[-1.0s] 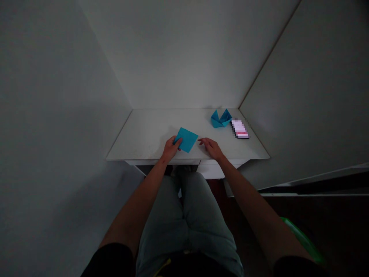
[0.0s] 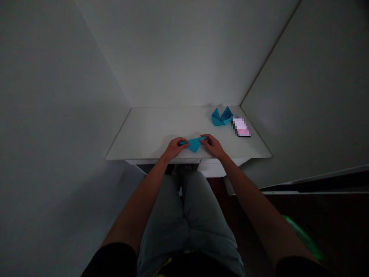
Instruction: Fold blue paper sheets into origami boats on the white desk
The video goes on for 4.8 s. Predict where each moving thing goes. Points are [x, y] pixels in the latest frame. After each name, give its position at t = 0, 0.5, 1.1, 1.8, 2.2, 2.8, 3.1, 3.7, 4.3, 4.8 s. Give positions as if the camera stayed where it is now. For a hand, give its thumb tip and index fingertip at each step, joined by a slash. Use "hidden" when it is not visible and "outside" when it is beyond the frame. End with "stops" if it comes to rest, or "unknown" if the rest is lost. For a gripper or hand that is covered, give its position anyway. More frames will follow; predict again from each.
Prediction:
blue origami paper: [194, 144] [190, 134] [199, 137] [197, 142] [196, 143] [197, 142] [196, 143] [196, 138] [194, 138] [194, 141]
left hand: [188, 144]/[187, 142] [186, 140]/[184, 139] [199, 147]/[196, 142] [197, 148]/[196, 135] [191, 144]/[194, 135] [193, 144]/[192, 139] [191, 140]/[193, 141] [187, 137]/[188, 139] [188, 139]/[185, 137] [192, 143]/[191, 143]
right hand: [200, 141]/[200, 138] [200, 141]/[203, 141] [198, 144]/[197, 138] [197, 144]/[197, 138] [202, 143]/[199, 136] [200, 143]/[201, 137] [201, 141]/[202, 142] [204, 137]/[206, 140] [205, 136]/[209, 140] [200, 144]/[202, 145]

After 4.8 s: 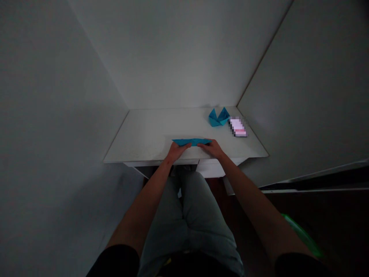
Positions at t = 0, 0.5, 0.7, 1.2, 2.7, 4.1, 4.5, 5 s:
blue origami paper: [192, 142] [195, 142] [195, 141] [197, 140] [192, 141] [204, 126] [192, 131] [190, 141]
left hand: [190, 144]/[189, 144] [187, 141]/[185, 147] [182, 137]/[184, 147] [181, 135]/[185, 142] [176, 131]/[182, 134] [181, 134]/[183, 138] [180, 135]/[173, 131] [181, 134]/[180, 136]
right hand: [198, 144]/[200, 146] [207, 133]/[207, 145] [208, 133]/[202, 138] [214, 131]/[206, 133] [202, 142]/[202, 141] [207, 139]/[208, 134] [198, 142]/[196, 143] [199, 142]/[196, 141]

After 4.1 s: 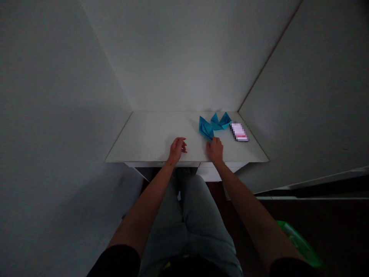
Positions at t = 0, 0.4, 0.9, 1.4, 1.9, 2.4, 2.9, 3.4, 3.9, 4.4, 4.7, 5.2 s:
blue origami paper: [206, 129] [194, 134] [192, 143] [195, 144] [195, 144] [195, 144] [196, 144] [198, 144] [199, 142] [201, 142] [202, 142] [198, 143]
left hand: [184, 136]/[185, 140] [182, 137]/[175, 133] [183, 136]/[182, 138] [187, 141]/[186, 142] [186, 145]/[185, 142] [187, 144]/[185, 140] [186, 144]/[186, 141] [186, 143]/[186, 141] [184, 143]/[186, 140] [187, 146]/[189, 142] [189, 145]/[189, 144] [188, 144]/[188, 140]
right hand: [208, 142]/[209, 137] [200, 145]/[198, 146] [201, 145]/[198, 144] [203, 145]/[201, 142] [204, 145]/[201, 143] [203, 143]/[200, 142] [206, 139]/[203, 139] [206, 139]/[203, 139] [210, 137]/[208, 137] [214, 136]/[211, 135] [213, 136]/[211, 136] [205, 139]/[203, 141]

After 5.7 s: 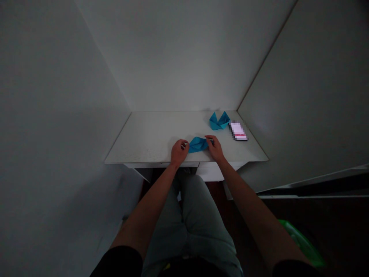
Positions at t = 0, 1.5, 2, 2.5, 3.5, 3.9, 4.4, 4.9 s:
left hand: [187, 144]/[187, 143] [188, 147]/[189, 142] [188, 144]/[188, 148] [187, 146]/[190, 142] [191, 147]/[193, 148] [194, 150]/[194, 147] [197, 151]/[195, 147] [192, 151]/[193, 142]
right hand: [207, 138]/[205, 137] [201, 144]/[202, 144] [201, 142]/[201, 145] [200, 143]/[201, 141] [199, 144]/[201, 146] [207, 139]/[209, 144] [206, 138]/[207, 140] [209, 137]/[210, 141]

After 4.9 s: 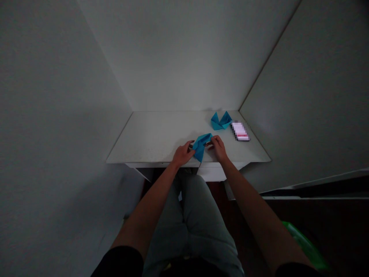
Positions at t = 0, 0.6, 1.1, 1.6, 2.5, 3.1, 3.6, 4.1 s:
left hand: [193, 151]/[195, 142] [189, 145]/[192, 143] [197, 151]/[193, 145] [187, 142]/[187, 140] [192, 147]/[190, 137] [197, 149]/[194, 145] [194, 146]/[190, 149] [190, 144]/[189, 142]
right hand: [211, 137]/[212, 141] [211, 136]/[212, 141] [200, 146]/[203, 146] [202, 149]/[203, 149] [198, 152]/[198, 142] [206, 141]/[203, 141] [204, 147]/[203, 137] [203, 147]/[201, 139]

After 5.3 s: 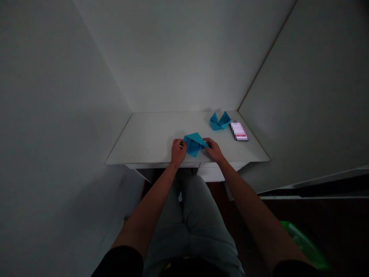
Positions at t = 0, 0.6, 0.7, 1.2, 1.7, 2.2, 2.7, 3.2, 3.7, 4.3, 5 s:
blue origami paper: [195, 143] [195, 147] [195, 145] [195, 151] [195, 152] [195, 152] [195, 150] [195, 145] [198, 144] [196, 139] [190, 138]
left hand: [185, 142]/[186, 143] [185, 146]/[190, 143] [186, 148]/[192, 141] [189, 145]/[189, 145] [194, 147]/[192, 145] [192, 146]/[192, 146] [180, 140]/[181, 142] [171, 138]/[173, 141] [188, 147]/[184, 142] [186, 150]/[185, 149] [178, 142]/[178, 142]
right hand: [201, 144]/[200, 142] [200, 147]/[200, 147] [200, 147]/[198, 140] [199, 145]/[198, 147] [198, 148]/[196, 149] [198, 147]/[197, 149] [201, 142]/[202, 145] [211, 136]/[210, 138] [215, 135]/[215, 138] [213, 136]/[213, 133] [198, 147]/[199, 140]

